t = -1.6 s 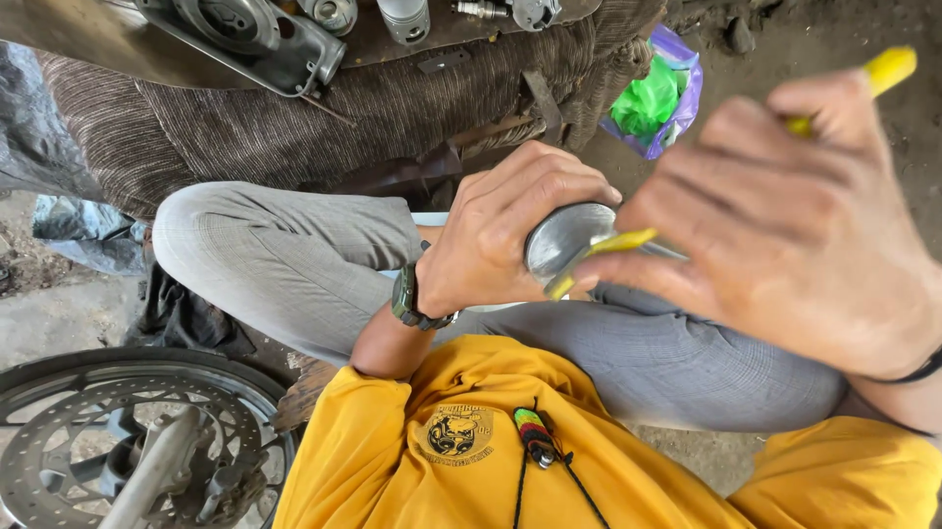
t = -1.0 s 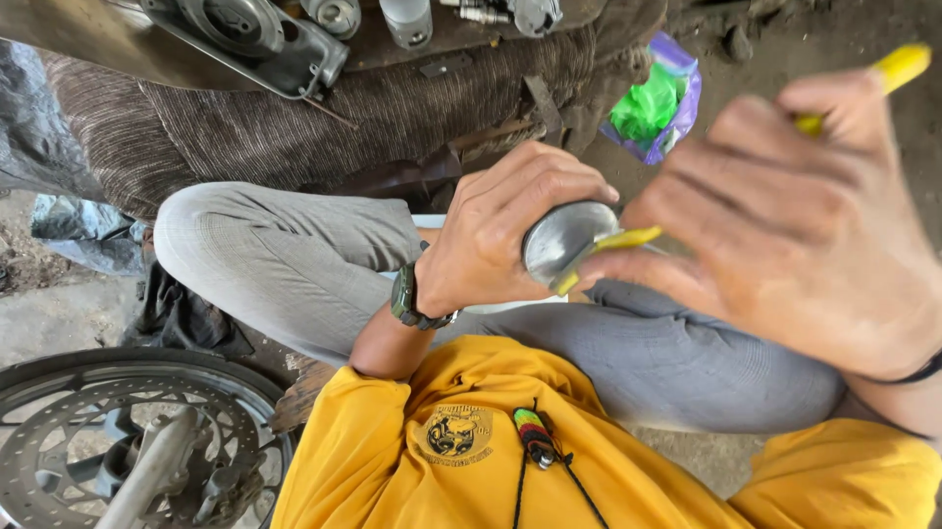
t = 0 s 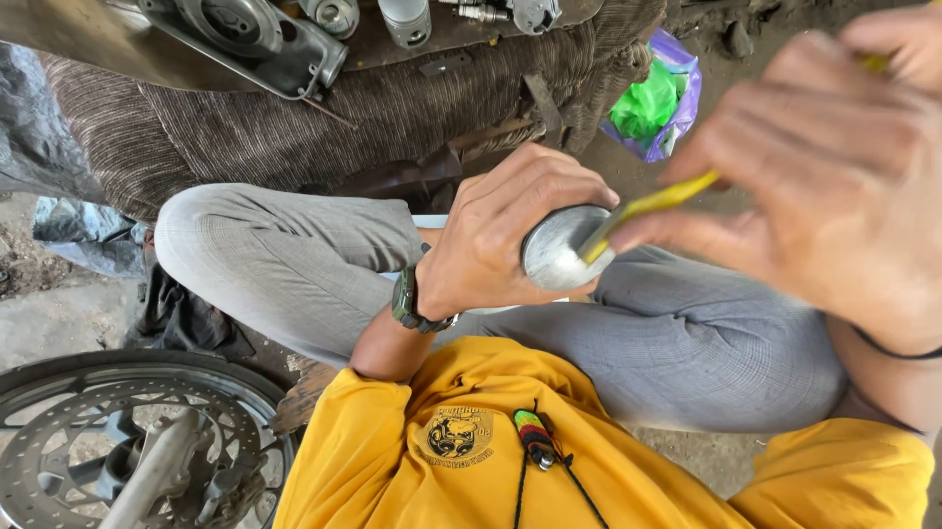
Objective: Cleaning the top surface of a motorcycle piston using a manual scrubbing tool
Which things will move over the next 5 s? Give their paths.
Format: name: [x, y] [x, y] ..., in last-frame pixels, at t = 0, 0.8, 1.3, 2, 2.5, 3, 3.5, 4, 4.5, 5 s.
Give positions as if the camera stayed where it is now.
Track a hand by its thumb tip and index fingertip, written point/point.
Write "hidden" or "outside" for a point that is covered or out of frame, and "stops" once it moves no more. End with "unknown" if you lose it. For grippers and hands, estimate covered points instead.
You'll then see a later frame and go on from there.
yellow-handled wire brush: [795, 122] [743, 172] [784, 148] [729, 182] [795, 137] [790, 136] [741, 174] [796, 139] [801, 124] [765, 162]
right hand: [593, 219]/[687, 205] [591, 248]/[679, 227] [604, 222]/[696, 208] [589, 253]/[672, 225] [608, 213]/[698, 207] [609, 222]/[694, 204] [594, 241]/[683, 220] [610, 221]/[704, 207] [607, 230]/[694, 207] [601, 239]/[689, 221]

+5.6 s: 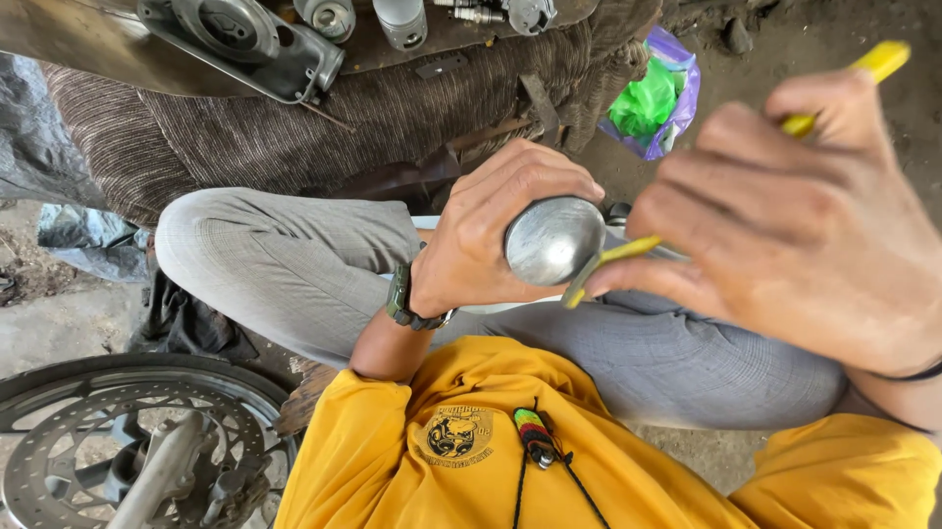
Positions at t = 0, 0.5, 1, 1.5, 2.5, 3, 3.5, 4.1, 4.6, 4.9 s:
silver domed piston: [555, 241] [553, 243] [561, 248] [563, 251] [573, 255] [547, 215] stops
yellow-handled wire brush: [732, 179] [786, 134] [775, 130] [747, 159] [742, 152] [690, 201] [714, 210] [701, 234] [721, 210] [719, 209]
left hand: [601, 274]/[593, 202] [597, 267]/[593, 201] [603, 270]/[600, 205] [604, 271]/[601, 207] [606, 263]/[607, 209] [593, 220]/[568, 158] [591, 218]/[573, 159] [604, 221]/[576, 163] [594, 223]/[578, 162] [595, 229]/[576, 162]
right hand: [592, 253]/[676, 231] [598, 222]/[694, 202] [594, 230]/[685, 199] [594, 230]/[673, 205] [588, 231]/[670, 199] [603, 197]/[633, 198] [608, 199]/[643, 199] [608, 220]/[633, 218] [616, 207]/[651, 205] [616, 207]/[651, 206]

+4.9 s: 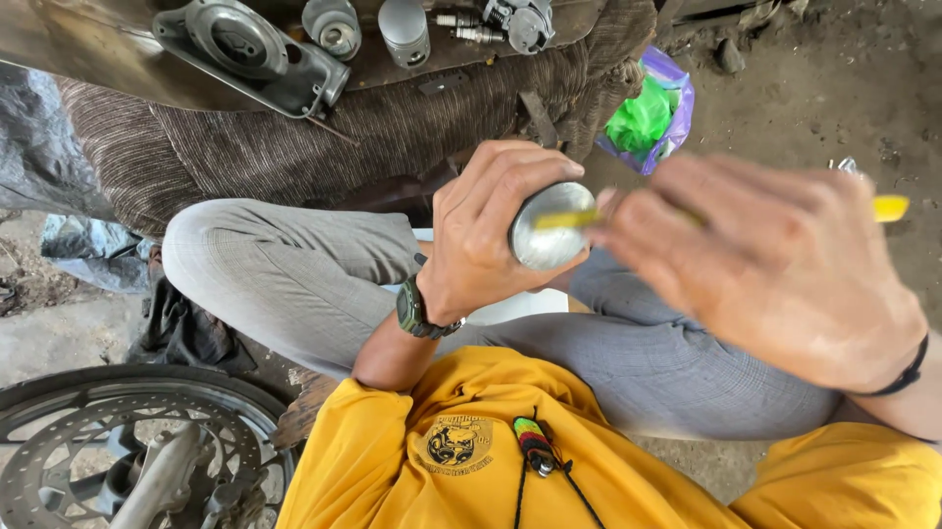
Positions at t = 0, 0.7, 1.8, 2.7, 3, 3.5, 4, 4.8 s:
silver domed piston: [552, 225] [548, 217] [532, 199] [519, 199] [518, 201] [528, 202] [533, 210] [540, 213]
yellow-handled wire brush: [715, 216] [696, 222] [664, 247] [652, 266] [654, 263] [648, 244] [651, 253] [719, 153]
left hand: [593, 235]/[575, 169] [600, 237]/[571, 167] [584, 208]/[546, 147] [571, 196]/[530, 142] [573, 196]/[531, 142] [586, 207]/[540, 146] [588, 214]/[549, 153] [592, 228]/[562, 157]
right hand: [614, 214]/[649, 212] [608, 226]/[637, 228] [588, 255]/[593, 233] [565, 272]/[574, 223] [570, 264]/[595, 238] [581, 244]/[612, 241] [589, 253]/[601, 240] [599, 205]/[631, 204]

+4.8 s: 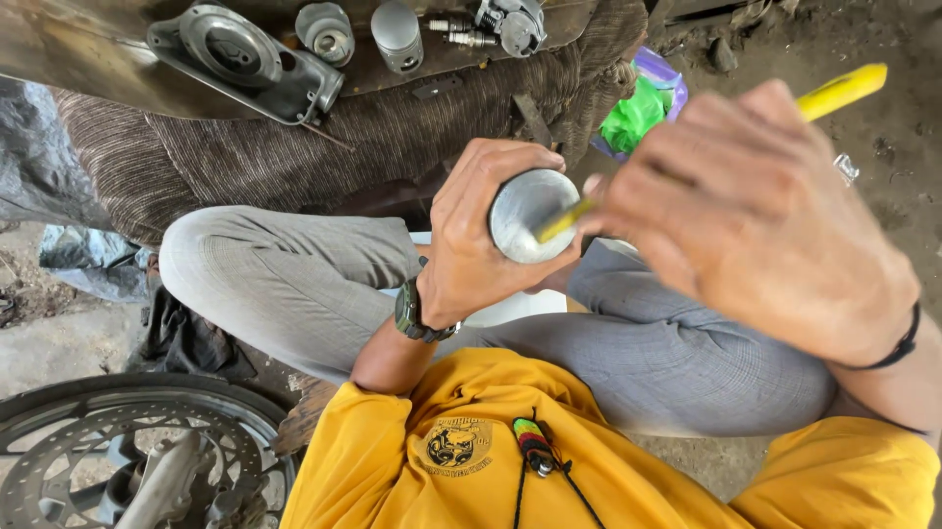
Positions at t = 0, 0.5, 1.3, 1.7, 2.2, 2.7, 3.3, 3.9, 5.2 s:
silver domed piston: [534, 216] [554, 231] [561, 238] [563, 236] [563, 232] [565, 236] [569, 238] [564, 245] [561, 246]
yellow-handled wire brush: [709, 153] [713, 133] [704, 151] [687, 162] [730, 128] [701, 150] [696, 142] stops
left hand: [586, 229]/[555, 160] [593, 238]/[577, 178] [592, 247]/[583, 184] [603, 248]/[586, 186] [592, 244]/[586, 185] [598, 248]/[587, 185] [593, 251]/[592, 189] [589, 252]/[585, 191] [588, 254]/[585, 194]
right hand: [593, 206]/[624, 205] [572, 211]/[647, 202] [568, 222]/[641, 209] [566, 242]/[633, 220] [582, 205]/[657, 198] [567, 224]/[633, 209] [574, 215]/[644, 200] [574, 150]/[636, 191] [568, 152]/[641, 203]

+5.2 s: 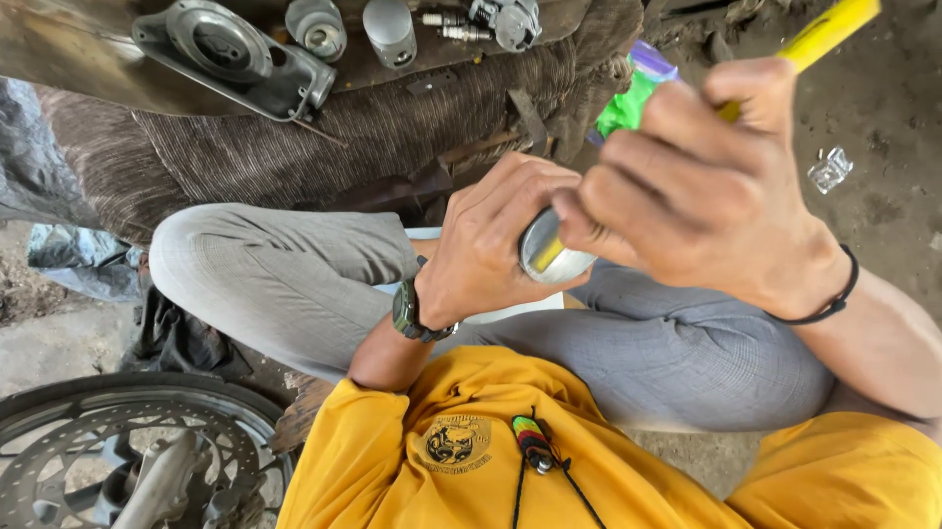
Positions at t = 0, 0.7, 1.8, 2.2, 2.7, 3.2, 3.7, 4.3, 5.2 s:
silver domed piston: [558, 245] [551, 244] [552, 242] [551, 245] [550, 243] [545, 243] [547, 241] [542, 243] [531, 234]
yellow-handled wire brush: [696, 138] [681, 149] [684, 102] [702, 113] [692, 129] [701, 116] [694, 139] stops
left hand: [585, 253]/[581, 193] [582, 253]/[576, 190] [586, 247]/[572, 186] [587, 250]/[574, 192] [583, 245]/[569, 190] [587, 247]/[568, 188] [585, 243]/[573, 189] [582, 248]/[565, 191] [580, 242]/[558, 182]
right hand: [563, 151]/[637, 201] [555, 164]/[627, 212] [574, 133]/[632, 165] [586, 130]/[644, 163] [565, 149]/[636, 185] [577, 136]/[641, 170] [567, 163]/[638, 199] [573, 175]/[647, 203] [575, 175]/[648, 209]

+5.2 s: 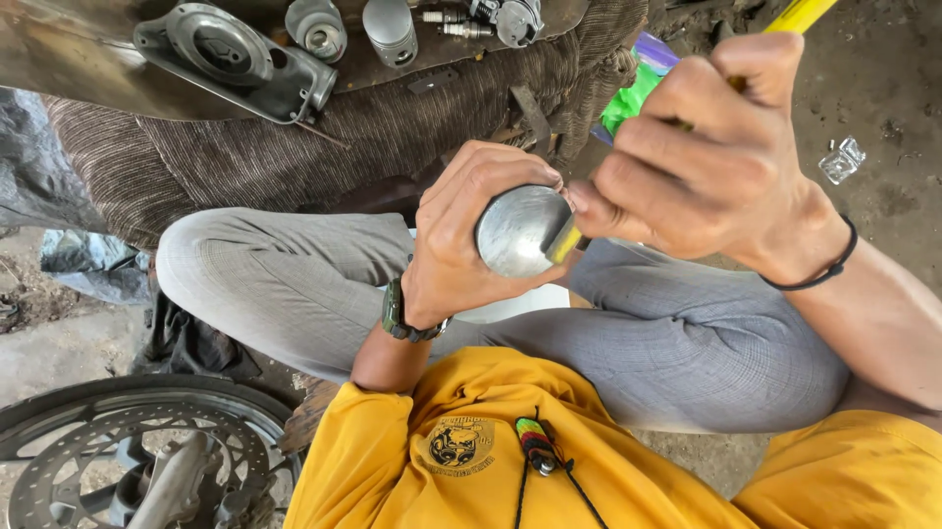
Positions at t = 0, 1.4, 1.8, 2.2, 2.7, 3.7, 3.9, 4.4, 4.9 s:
yellow-handled wire brush: [690, 123] [699, 133] [690, 153] [702, 143] [700, 113] [712, 128] [703, 126] [698, 155] [700, 128]
right hand: [565, 169]/[641, 201] [564, 181]/[643, 212] [559, 202]/[632, 231] [563, 190]/[636, 220] [581, 142]/[653, 176] [577, 174]/[644, 206] [567, 181]/[648, 210] [569, 195]/[632, 232] [563, 183]/[641, 213]

